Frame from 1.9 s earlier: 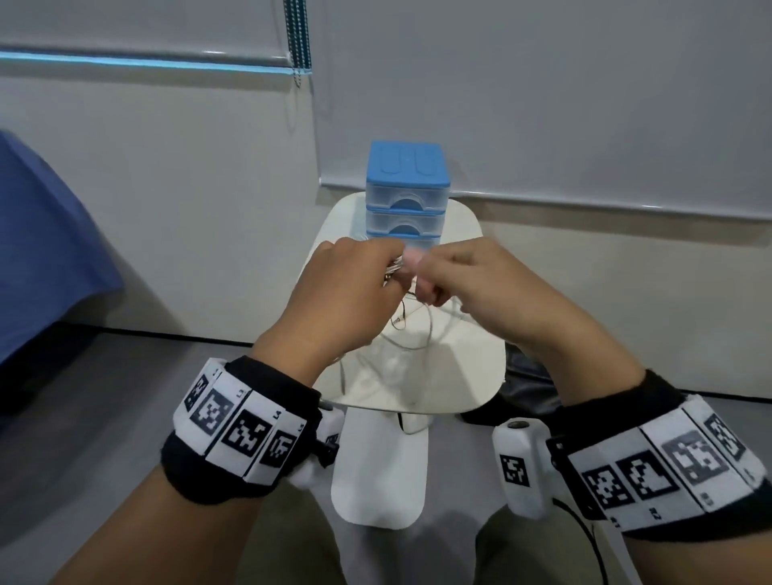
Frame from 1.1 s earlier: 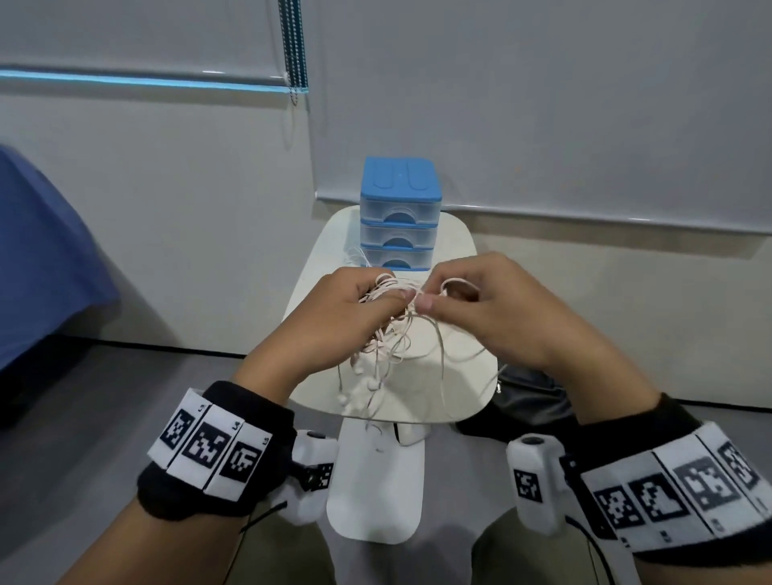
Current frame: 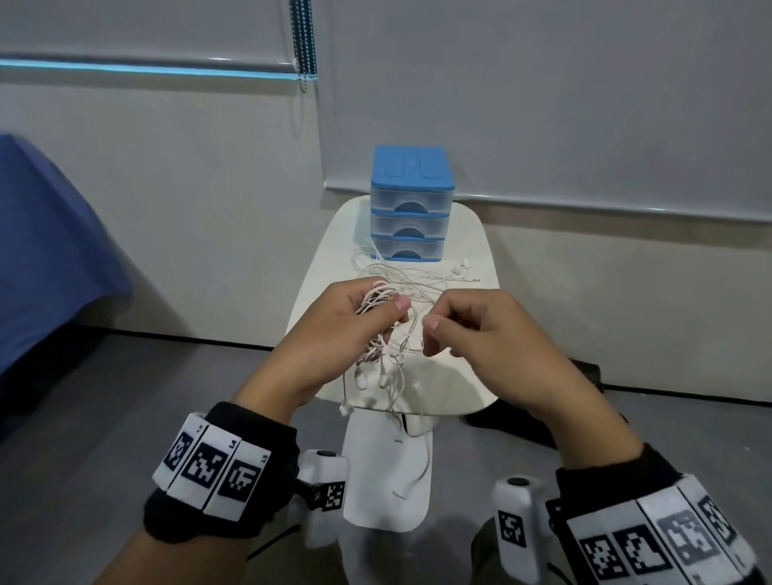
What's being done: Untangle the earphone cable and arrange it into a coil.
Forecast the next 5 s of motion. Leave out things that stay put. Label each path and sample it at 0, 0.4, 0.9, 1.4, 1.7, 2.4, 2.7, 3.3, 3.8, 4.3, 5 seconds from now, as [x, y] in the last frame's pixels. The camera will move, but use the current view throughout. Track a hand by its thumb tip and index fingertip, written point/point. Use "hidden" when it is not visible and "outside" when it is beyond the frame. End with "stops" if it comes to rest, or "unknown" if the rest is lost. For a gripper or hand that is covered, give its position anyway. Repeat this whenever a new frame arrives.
tangled white earphones: [386, 321] [372, 327] [367, 327] [392, 334] [410, 333] [413, 349] [415, 347] [411, 335] [407, 332] [384, 328] [394, 315]
left hand: [408, 299]/[402, 321] [390, 289]/[389, 312] [382, 287]/[384, 308] [380, 330]/[387, 283] [406, 329]/[410, 292] [419, 335]/[415, 318] [421, 340]/[421, 316] [410, 320]/[415, 291] [427, 324]/[427, 332] [387, 303]/[389, 314] [411, 294]/[414, 313]
right hand: [425, 321]/[429, 337] [392, 376]/[400, 346] [413, 362]/[411, 343] [427, 342]/[428, 345] [426, 337]/[431, 336] [426, 356]/[436, 328] [426, 354]/[436, 325] [413, 358]/[427, 371] [461, 263]/[465, 280] [563, 261]/[566, 284] [414, 302]/[423, 247]

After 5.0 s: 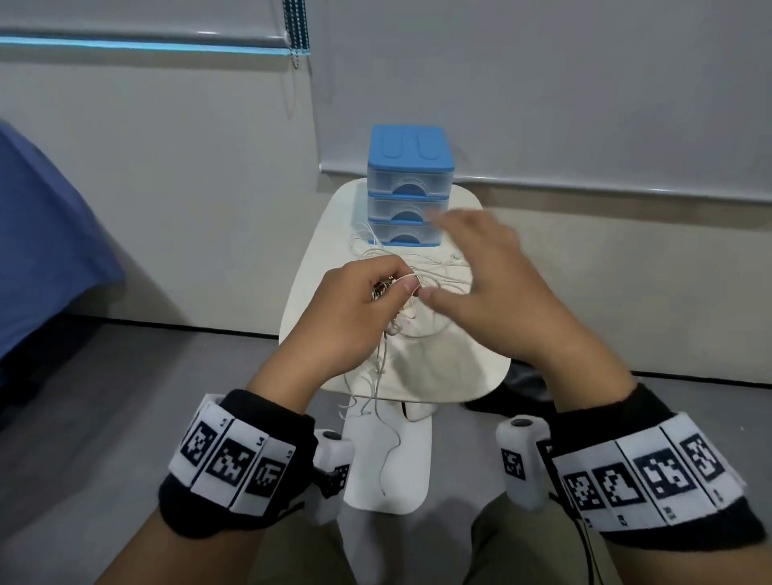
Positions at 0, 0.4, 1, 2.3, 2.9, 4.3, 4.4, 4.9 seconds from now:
tangled white earphones: [393, 302] [374, 320] [382, 314] [371, 314] [394, 321] [374, 316] [379, 317] [408, 314]
left hand: [411, 280]/[414, 299] [401, 306]/[396, 318] [409, 299]/[405, 307] [385, 291]/[387, 290] [404, 287]/[406, 282] [374, 262]/[388, 287] [381, 265]/[392, 289] [406, 308]/[400, 307]
right hand: [414, 289]/[423, 230] [570, 162]/[591, 188] [540, 159]/[537, 202] [563, 310]/[574, 346] [399, 340]/[407, 366] [411, 338]/[402, 335] [395, 340]/[396, 355] [480, 265]/[483, 295]

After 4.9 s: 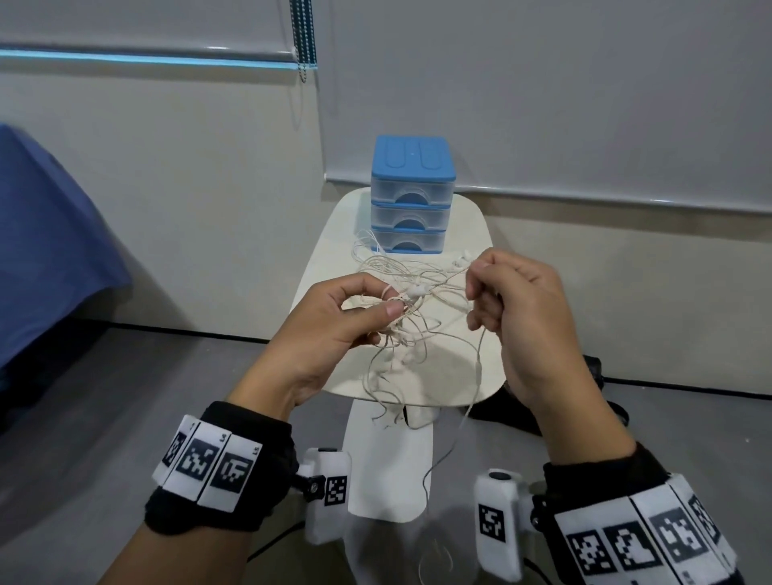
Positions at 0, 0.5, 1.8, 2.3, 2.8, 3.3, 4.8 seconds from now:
tangled white earphones: [404, 316] [395, 313] [370, 342] [375, 361] [394, 368] [370, 303] [377, 347]
left hand: [402, 310]/[397, 309] [378, 293]/[373, 304] [363, 314]/[373, 300] [385, 317]/[397, 346] [435, 329]/[427, 333] [367, 178]/[404, 229] [410, 320]/[396, 324]
right hand: [474, 269]/[476, 298] [585, 248]/[564, 261] [423, 303]/[421, 344] [505, 260]/[504, 272] [460, 246]/[464, 261] [466, 285]/[453, 291] [468, 221]/[459, 168]

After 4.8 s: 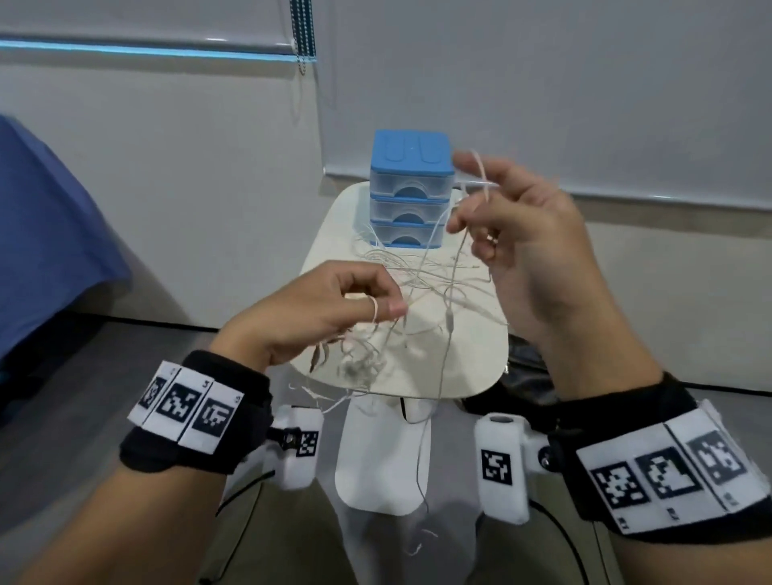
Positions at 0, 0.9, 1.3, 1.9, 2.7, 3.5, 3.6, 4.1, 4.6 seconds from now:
tangled white earphones: [374, 338] [405, 358] [388, 351] [361, 339] [356, 330] [373, 321] [398, 334] [363, 325] [363, 309]
left hand: [407, 312]/[394, 315] [436, 359]/[421, 379] [416, 322]/[407, 363] [391, 300]/[387, 343] [417, 265]/[423, 241] [431, 296]/[428, 254] [454, 296]/[454, 274] [400, 280]/[392, 312] [401, 239]/[397, 269]
right hand: [465, 211]/[457, 159] [485, 151]/[490, 98] [515, 164]/[519, 120] [578, 188]/[608, 155] [413, 256]/[383, 202] [445, 80]/[432, 133] [399, 45]/[405, 107] [537, 213]/[547, 179] [489, 321]/[493, 314]

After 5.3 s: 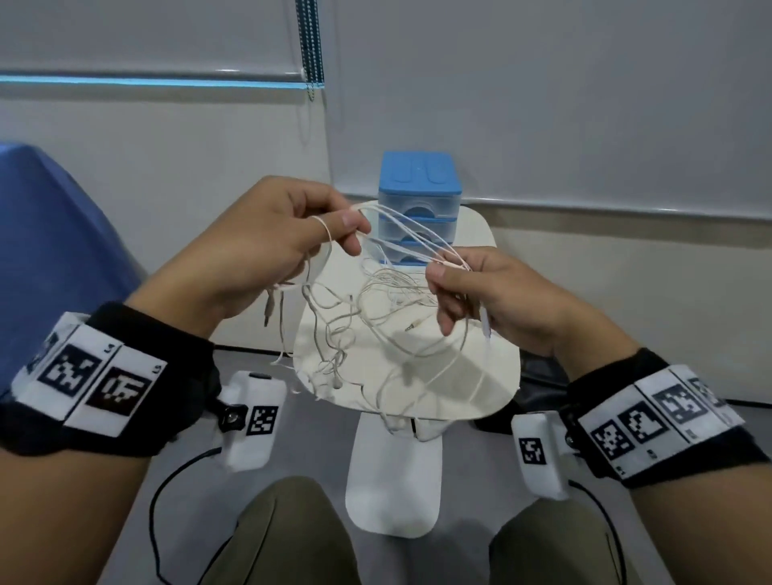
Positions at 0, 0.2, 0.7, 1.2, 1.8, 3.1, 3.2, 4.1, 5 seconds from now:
tangled white earphones: [335, 296] [325, 286] [349, 272] [356, 309] [345, 277] [432, 331] [426, 336] [426, 317] [410, 301]
left hand: [349, 218]/[359, 234] [331, 214]/[344, 227] [378, 238]/[388, 246] [377, 281]/[379, 290] [377, 234]/[388, 234] [414, 325]/[424, 334] [404, 309]/[407, 327] [427, 316]/[430, 302] [405, 281]/[413, 281]
right hand: [425, 275]/[439, 294] [443, 293]/[446, 295] [465, 245]/[465, 241] [441, 322]/[432, 296] [442, 328]/[437, 291] [450, 306]/[442, 329] [447, 312]/[442, 332] [446, 332]/[436, 302] [423, 334]/[438, 292]

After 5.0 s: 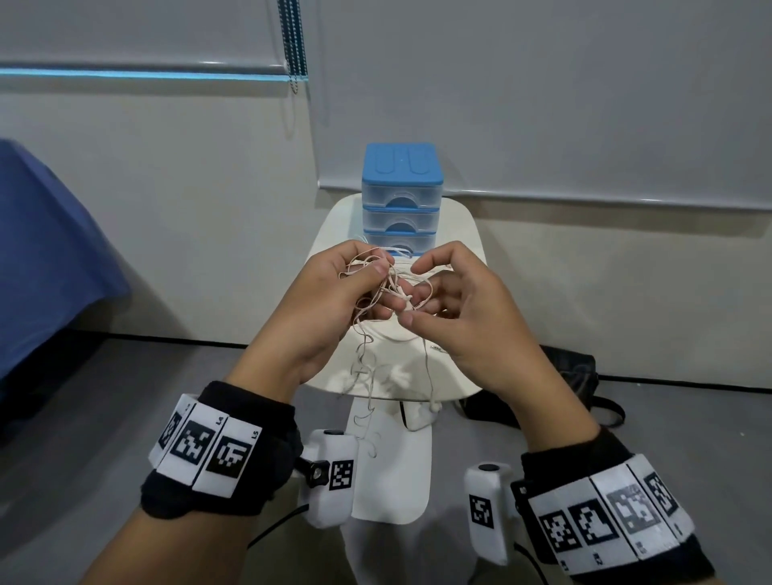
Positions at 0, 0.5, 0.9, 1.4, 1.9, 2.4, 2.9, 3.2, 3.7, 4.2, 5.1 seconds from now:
tangled white earphones: [390, 287] [388, 294] [393, 299] [396, 290] [400, 282] [410, 285] [411, 275] [415, 283] [416, 294] [420, 287] [437, 282]
left hand: [384, 267]/[392, 267] [397, 304]/[392, 284] [393, 295]/[386, 281] [403, 309]/[405, 280] [412, 283]/[404, 275] [413, 283]/[414, 275] [419, 283]/[414, 265] [405, 289]/[408, 270] [411, 282]/[405, 299] [421, 272]/[407, 296] [425, 268]/[428, 273]
right hand: [402, 318]/[417, 277] [408, 313]/[414, 311] [407, 314]/[417, 311] [418, 291]/[414, 280] [421, 283]/[424, 278] [420, 288]/[425, 286] [420, 286]/[426, 268] [431, 280]/[433, 263] [425, 301]/[422, 262] [434, 289]/[440, 290] [465, 245]/[467, 253]

